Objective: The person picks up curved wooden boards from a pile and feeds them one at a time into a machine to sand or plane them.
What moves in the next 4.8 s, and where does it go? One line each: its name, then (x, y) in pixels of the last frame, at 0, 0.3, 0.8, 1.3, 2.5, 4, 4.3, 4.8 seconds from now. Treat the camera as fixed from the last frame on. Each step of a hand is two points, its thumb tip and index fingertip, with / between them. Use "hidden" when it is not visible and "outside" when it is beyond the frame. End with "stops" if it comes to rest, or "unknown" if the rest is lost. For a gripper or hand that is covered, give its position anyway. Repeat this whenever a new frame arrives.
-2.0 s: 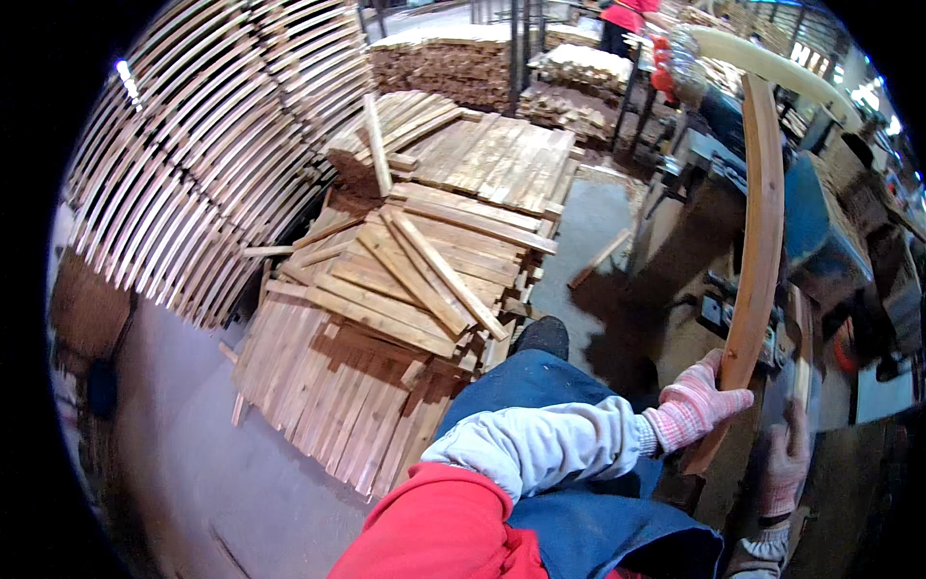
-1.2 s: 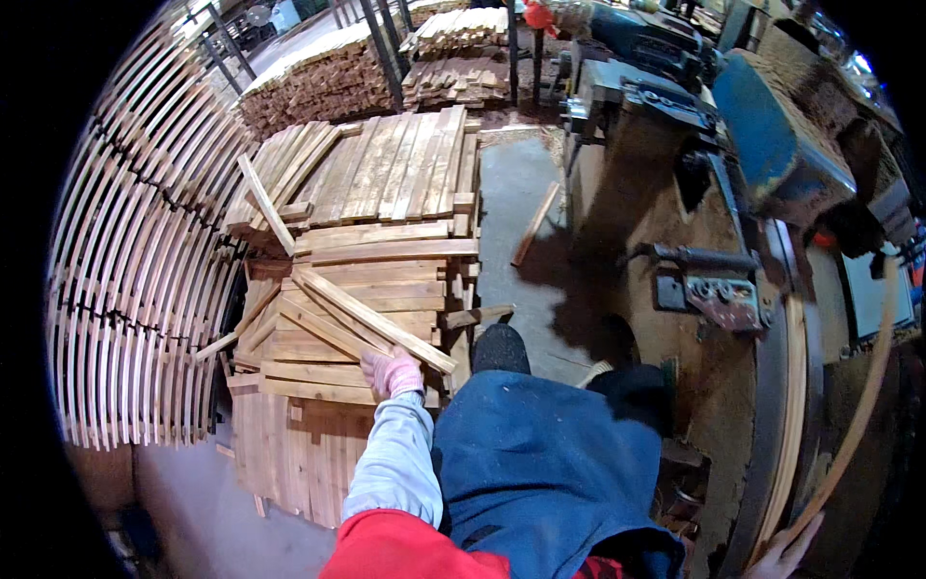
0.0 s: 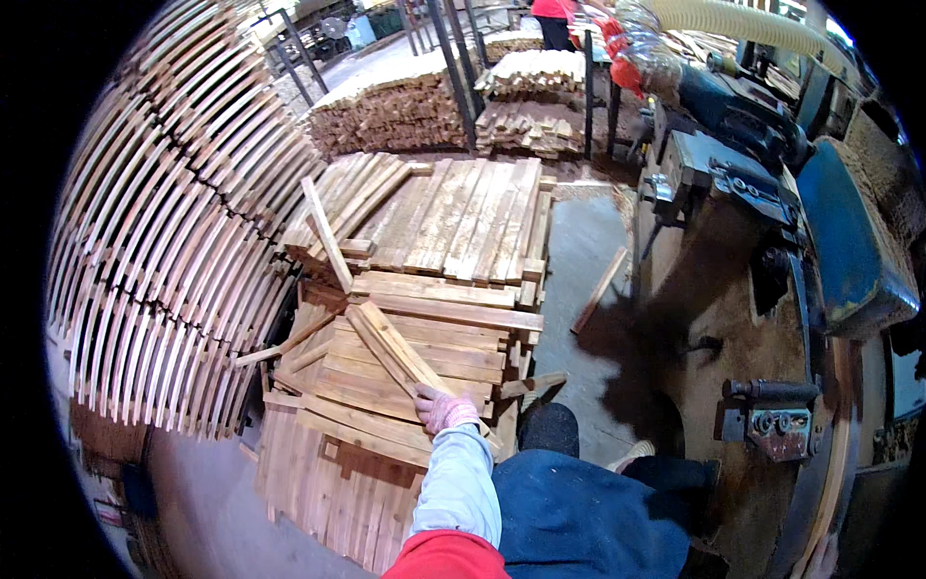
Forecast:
pair of curved wooden boards: (839, 449) (843, 417) (860, 387) hidden hidden hidden hidden hidden
bunch of curved wooden boards: (412, 369) (392, 357) (450, 406) (836, 504) (804, 576) (833, 426) (832, 474) hidden
bunch of curved wooden boards: (357, 424) (357, 424) (357, 424) (357, 424) (377, 440) (357, 455) (492, 380) (830, 512)
left hand: (459, 398)/(415, 390) (439, 407)/(402, 399) (507, 468)/(474, 427) outside/(764, 553) (401, 446)/(399, 456) (374, 462)/(376, 456) (585, 499)/(547, 461) outside/(748, 577)
right hand: (806, 557)/(828, 533) (836, 478)/(852, 456) (620, 510)/(640, 463) outside unknown

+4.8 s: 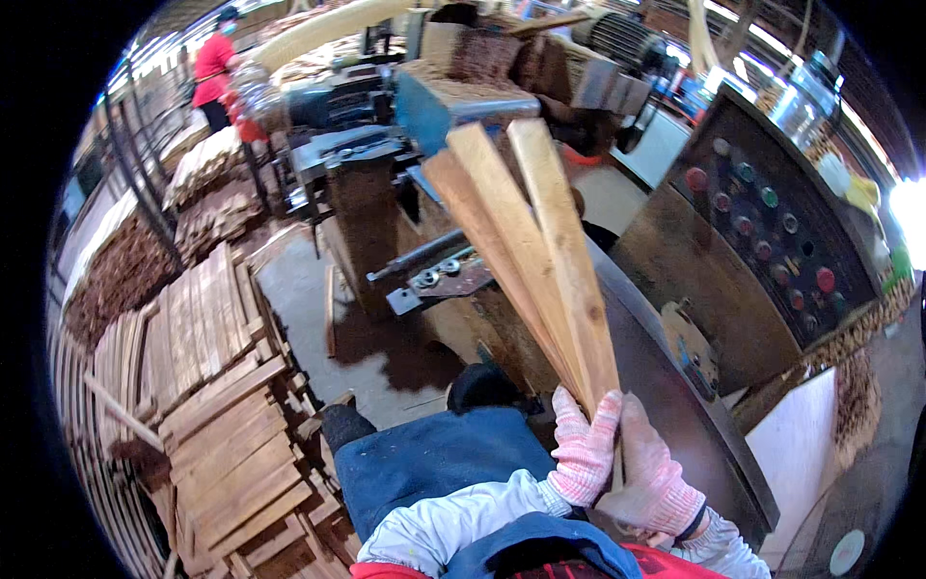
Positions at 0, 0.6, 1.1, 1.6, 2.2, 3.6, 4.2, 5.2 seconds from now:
bunch of curved wooden boards: (547, 275) (632, 338) (588, 134) (643, 342) (587, 142) (507, 199) hidden hidden
pair of curved wooden boards: (260, 521) (260, 521) (266, 520) (257, 534) (259, 510) (602, 333) (607, 168) (568, 166)
curved wooden board: hidden hidden (247, 495) (247, 495) (247, 495) hidden hidden (327, 328)
left hand: (610, 398)/(580, 383) (566, 360)/(565, 355) (275, 516)/(281, 522) (268, 525)/(272, 527) (245, 502)/(259, 507) (525, 370)/(504, 335) (317, 397)/(308, 382) (317, 399)/(316, 406)
right hand: (603, 461)/(632, 392) (687, 459)/(712, 408) (617, 254)/(635, 217) (698, 457)/(720, 422) (619, 261)/(632, 231) (668, 455)/(690, 405) (620, 319)/(653, 287) (611, 300)/(632, 263)

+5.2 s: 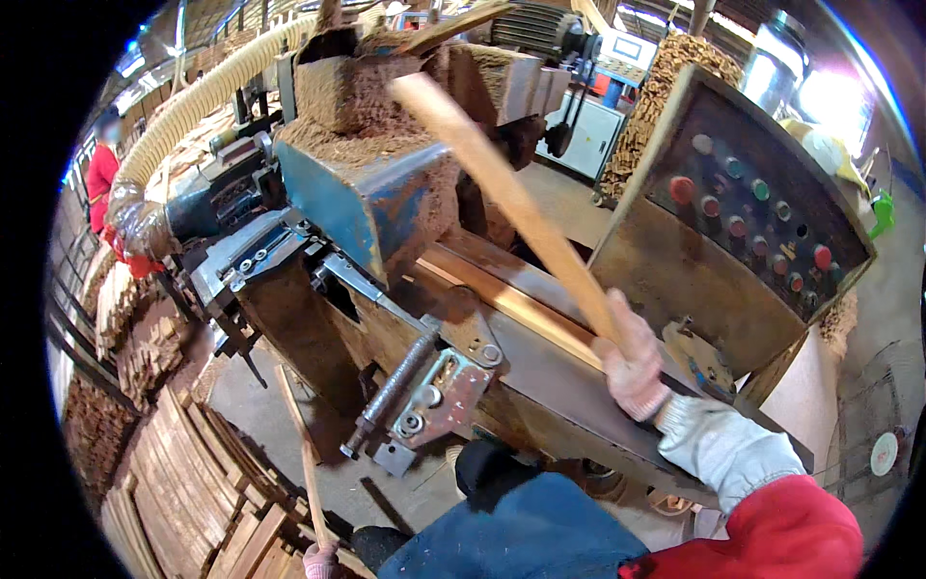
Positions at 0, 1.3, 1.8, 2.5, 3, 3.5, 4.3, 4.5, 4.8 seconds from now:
pair of curved wooden boards: (514, 210) (528, 335) hidden hidden hidden hidden hidden hidden hidden
curved wooden board: (307, 463) (491, 385) (561, 310) (503, 309) (522, 301) hidden hidden hidden hidden
pair of curved wooden boards: outside outside outside outside (381, 522) (627, 366) (621, 394) (610, 357) (543, 302)
left hand: (334, 538)/(336, 541) (586, 509)/(552, 485) outside outside (479, 520)/(438, 491) (331, 567)/(327, 563) (324, 466)/(321, 460) (345, 452)/(347, 442) (368, 460)/(373, 447)
right hand: (606, 349)/(620, 303) (616, 464)/(609, 397) (662, 365)/(646, 341) (598, 364)/(588, 344) (566, 519)/(539, 462) (702, 446)/(716, 399) (685, 464)/(686, 421) (658, 428)/(656, 404) (587, 350)/(586, 333)

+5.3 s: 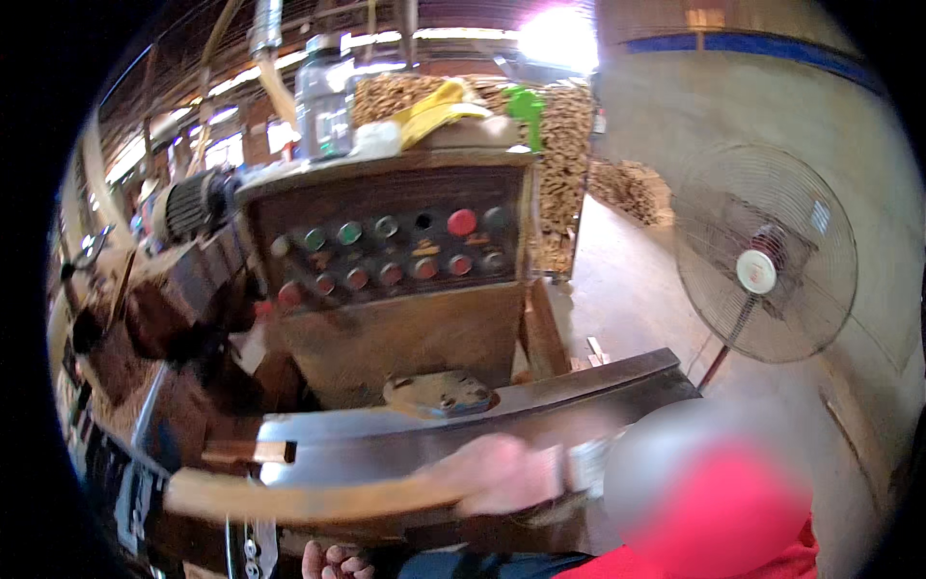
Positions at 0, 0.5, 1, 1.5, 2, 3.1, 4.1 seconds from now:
pair of curved wooden boards: (311, 499) (257, 390) (309, 434) (276, 450) (228, 484) hidden hidden
curved wooden board: hidden hidden hidden hidden (243, 566) (262, 410) hidden
right hand: (461, 508)/(420, 483) (407, 447)/(378, 410) (471, 463)/(435, 434) (404, 444)/(375, 434) (408, 569)/(352, 538) (319, 455)/(317, 452) outside

